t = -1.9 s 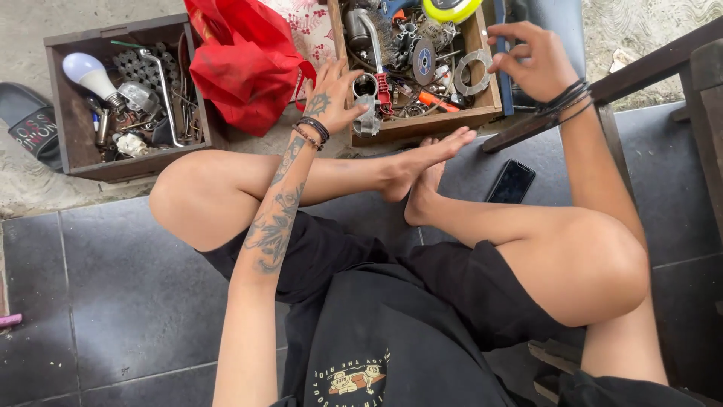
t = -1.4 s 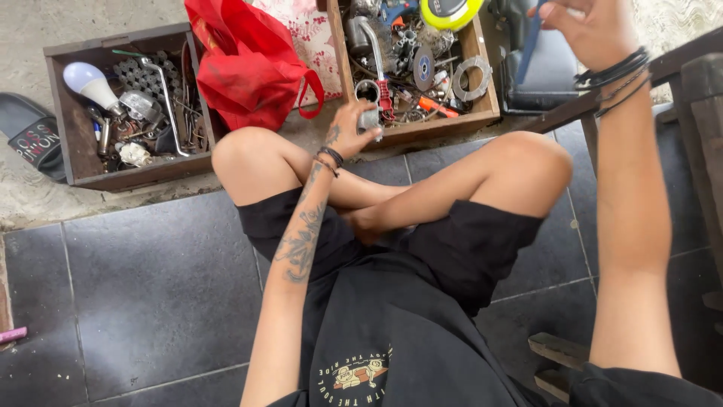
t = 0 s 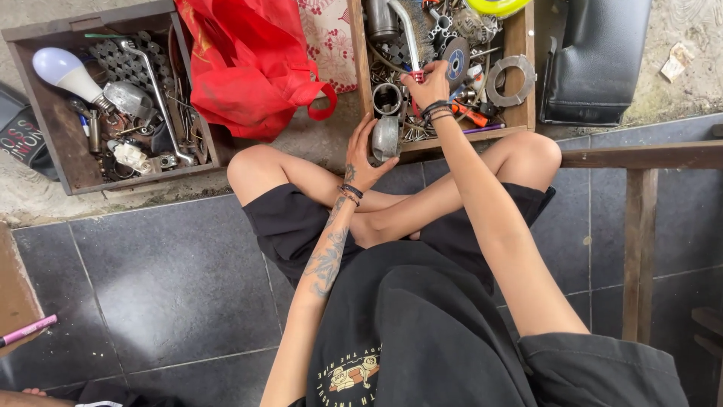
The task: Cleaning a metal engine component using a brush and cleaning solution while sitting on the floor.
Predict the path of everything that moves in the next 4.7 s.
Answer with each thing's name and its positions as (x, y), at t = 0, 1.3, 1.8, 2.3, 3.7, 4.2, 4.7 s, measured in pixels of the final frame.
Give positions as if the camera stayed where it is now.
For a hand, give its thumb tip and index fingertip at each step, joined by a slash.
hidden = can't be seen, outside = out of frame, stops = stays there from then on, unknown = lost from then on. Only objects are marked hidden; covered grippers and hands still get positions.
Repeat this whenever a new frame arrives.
wire brush with red handle: (413, 54) (391, 122) (395, 117) (395, 116) (388, 92) (399, 102) (373, 120)
right hand: (404, 74)/(430, 68) (407, 150)/(410, 140) (407, 144)/(414, 129) (414, 145)/(407, 116) (411, 133)/(401, 96) (411, 132)/(412, 104) (385, 147)/(382, 119)

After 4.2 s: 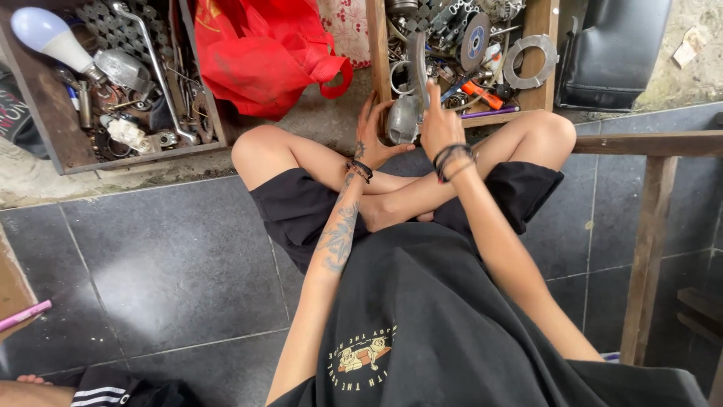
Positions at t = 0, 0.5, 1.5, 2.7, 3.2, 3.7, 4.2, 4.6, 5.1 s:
wire brush with red handle: (421, 81) (390, 100) (415, 77) (408, 121) (414, 120) (419, 114) (423, 112) (421, 123) (421, 122)
left hand: (417, 145)/(394, 99) (414, 140)/(388, 101) (415, 143)/(393, 101) (393, 109)/(392, 93) stops
right hand: (429, 114)/(431, 83) (401, 129)/(398, 99) (420, 119)/(424, 79) (412, 156)/(415, 128) (415, 149)/(426, 122) (418, 152)/(428, 121) (419, 144)/(428, 114) (421, 155)/(428, 127) (422, 150)/(429, 120)

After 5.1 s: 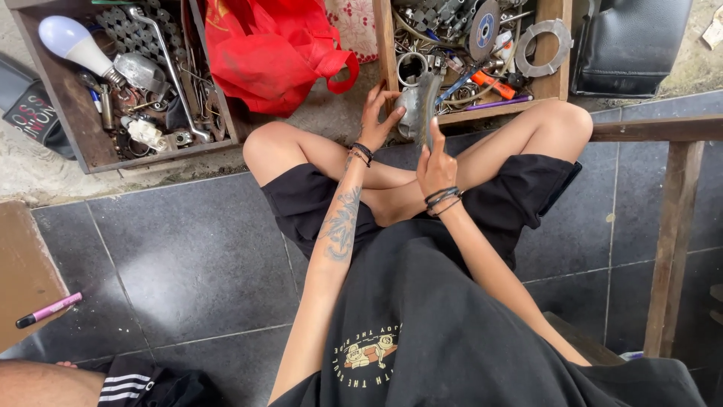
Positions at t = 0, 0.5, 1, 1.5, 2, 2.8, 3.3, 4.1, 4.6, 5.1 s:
wire brush with red handle: (427, 116) (428, 118) (424, 115) (422, 72) (413, 69) (422, 103) (420, 110) (411, 80) (412, 85) (421, 87)
right hand: (429, 145)/(435, 114) (429, 145)/(438, 116) (424, 144)/(434, 114) (427, 114)/(433, 75) (427, 105)/(418, 65) (434, 136)/(430, 106) (434, 145)/(429, 112) (419, 109)/(416, 78) (418, 116)/(417, 86) (425, 122)/(424, 92)

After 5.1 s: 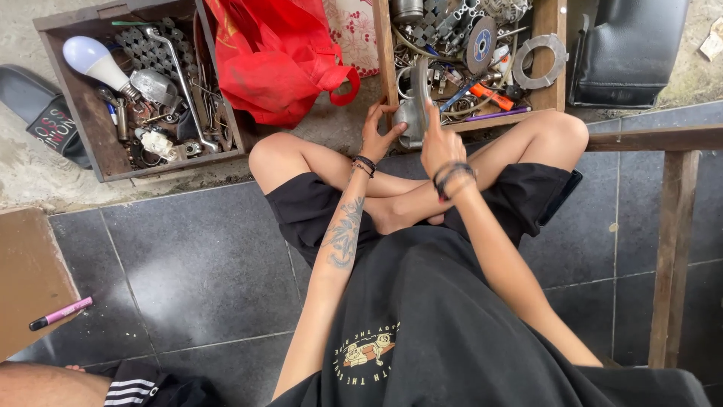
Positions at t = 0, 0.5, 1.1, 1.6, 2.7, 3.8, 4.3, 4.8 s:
wire brush with red handle: (424, 99) (425, 105) (424, 92) (424, 112) (413, 104) (374, 120) (383, 123) (376, 117)
left hand: (407, 123)/(398, 109) (407, 123)/(397, 108) (406, 125)/(397, 111) (405, 126)/(397, 111) (404, 129)/(396, 114) (375, 121)/(370, 111) (386, 111)/(381, 119) (381, 103)/(371, 106)
right hand: (428, 133)/(427, 104) (429, 138)/(429, 107) (426, 124)/(426, 95) (430, 145)/(430, 115) (424, 135)/(421, 103) (394, 152)/(398, 129) (418, 98)/(403, 95) (417, 98)/(401, 97)

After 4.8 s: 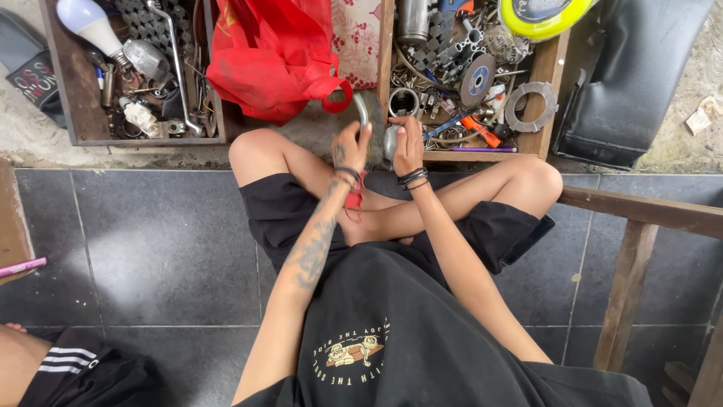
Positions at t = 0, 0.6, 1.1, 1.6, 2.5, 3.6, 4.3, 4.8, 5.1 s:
wire brush with red handle: (365, 136) (367, 138) (363, 154) (362, 165) (371, 183) (364, 163) (365, 136) (372, 134) (379, 150)
left hand: (371, 124)/(361, 124) (374, 126)/(364, 125) (370, 137)/(361, 136) (368, 152)/(362, 153) (369, 166)/(363, 166) (372, 147)/(367, 148) (374, 119)/(365, 115) (378, 123)/(370, 121) (384, 139)/(379, 143)

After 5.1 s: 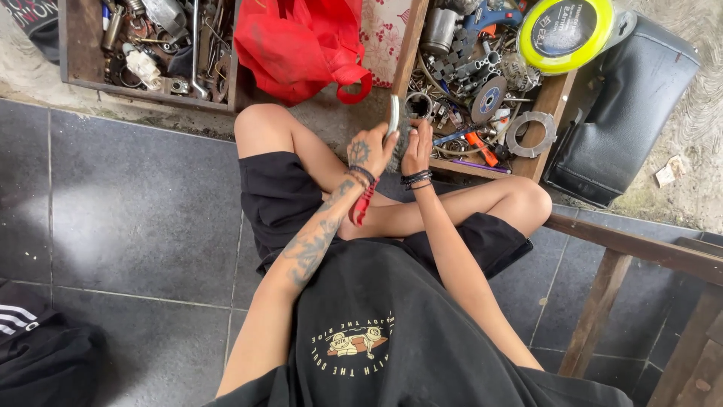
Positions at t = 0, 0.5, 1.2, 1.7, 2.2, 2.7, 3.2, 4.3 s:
wire brush with red handle: (390, 145) (369, 152) (421, 141) (429, 160) (423, 181) (422, 179) (426, 166) (425, 173)
left hand: (398, 134)/(390, 138) (370, 130)/(369, 151) (426, 135)/(415, 147) (422, 100)/(410, 84) (415, 109)/(402, 83) (414, 108)/(401, 82) stops
right hand: (416, 129)/(407, 123) (414, 128)/(404, 120) (415, 178)/(441, 151) (425, 185)/(429, 176) (418, 211)/(428, 201) (422, 213)/(430, 203) (424, 196)/(432, 187) (423, 206)/(435, 190)

